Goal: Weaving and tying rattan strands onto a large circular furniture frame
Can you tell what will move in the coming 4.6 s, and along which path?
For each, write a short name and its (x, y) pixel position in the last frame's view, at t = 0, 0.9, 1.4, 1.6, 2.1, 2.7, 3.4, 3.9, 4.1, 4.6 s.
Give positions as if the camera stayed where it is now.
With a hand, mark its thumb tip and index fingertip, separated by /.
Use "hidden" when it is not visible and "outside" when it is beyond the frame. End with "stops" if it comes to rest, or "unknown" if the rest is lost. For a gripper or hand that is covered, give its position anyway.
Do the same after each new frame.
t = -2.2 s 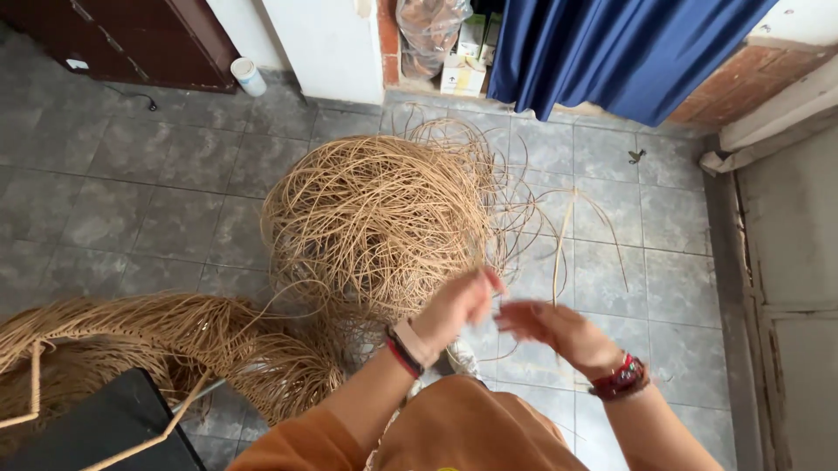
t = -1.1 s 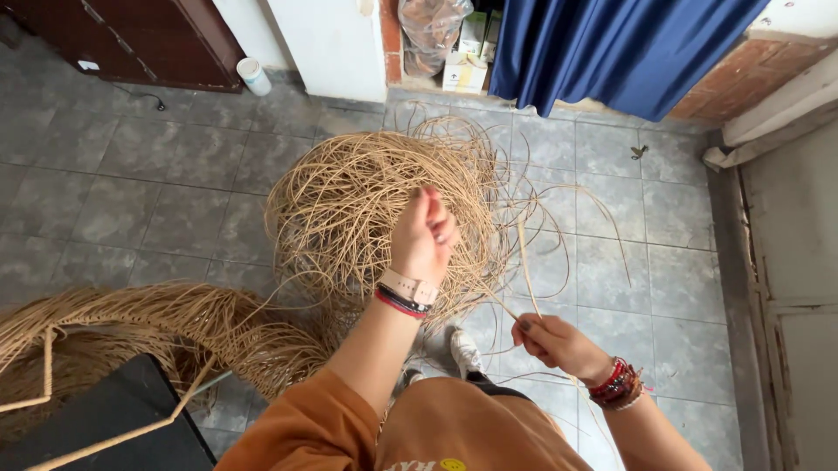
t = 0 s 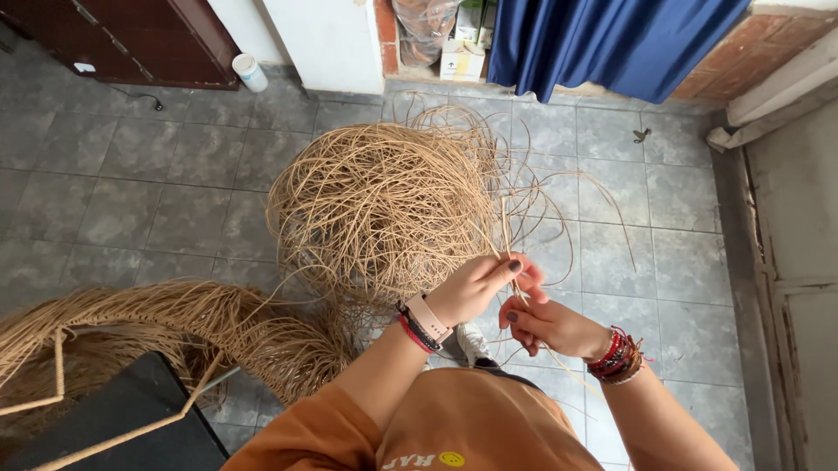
long thin rattan strand: (511, 268) (584, 280) (538, 267) (487, 243) (450, 456) outside outside outside outside outside
left hand: (518, 261)/(543, 277) (504, 293)/(505, 289) (526, 290)/(515, 266) (422, 348)/(418, 346) outside outside outside outside outside outside
right hand: (507, 316)/(515, 337) (648, 295)/(653, 311) (548, 258)/(552, 263) (565, 173)/(581, 177) (462, 354)/(462, 347) outside outside outside outside outside

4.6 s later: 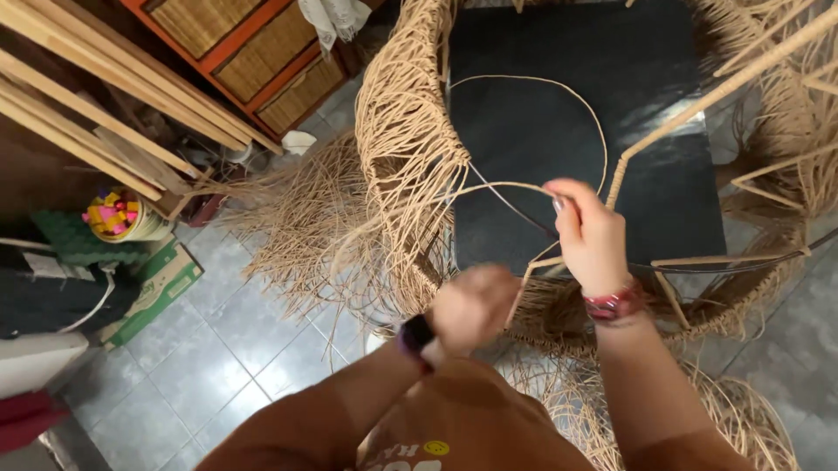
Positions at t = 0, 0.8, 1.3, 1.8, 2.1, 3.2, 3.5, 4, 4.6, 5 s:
long thin rattan strand: (504, 184) (525, 240) (531, 251) (520, 245) (510, 252) (498, 238) stops
left hand: (493, 302)/(508, 286) (515, 303)/(514, 302) (530, 241)/(524, 229) (500, 294)/(490, 310) (516, 294)/(520, 297) (510, 332)/(515, 332) (511, 334)/(518, 333) (493, 307)/(507, 312) (485, 332)/(482, 340) (483, 317)/(488, 318)
right hand: (564, 209)/(547, 201) (527, 285)/(511, 278) (538, 266)/(534, 261) (523, 272)/(518, 271) (520, 269)/(514, 262) (506, 259)/(495, 254) stops

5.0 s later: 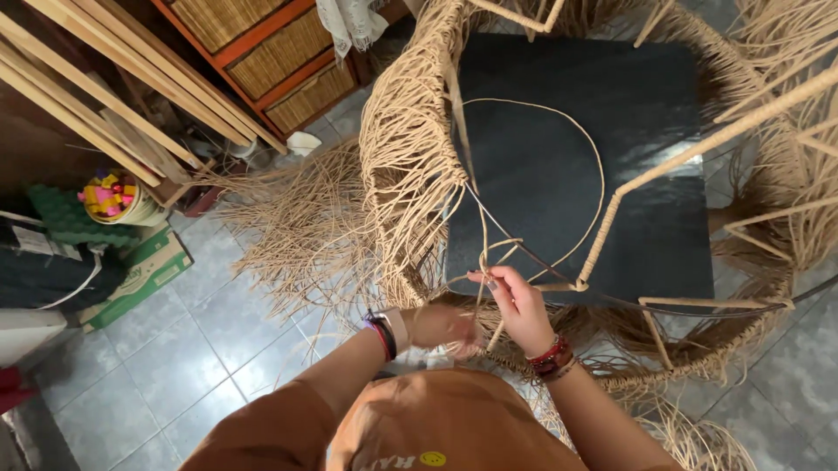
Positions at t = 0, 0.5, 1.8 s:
long thin rattan strand: (484, 259) (474, 256) (507, 234)
left hand: (464, 336)/(469, 338) (453, 337)/(456, 344) (519, 173)/(512, 177)
right hand: (490, 282)/(483, 274) (482, 274)/(472, 268) (502, 287)/(489, 293)

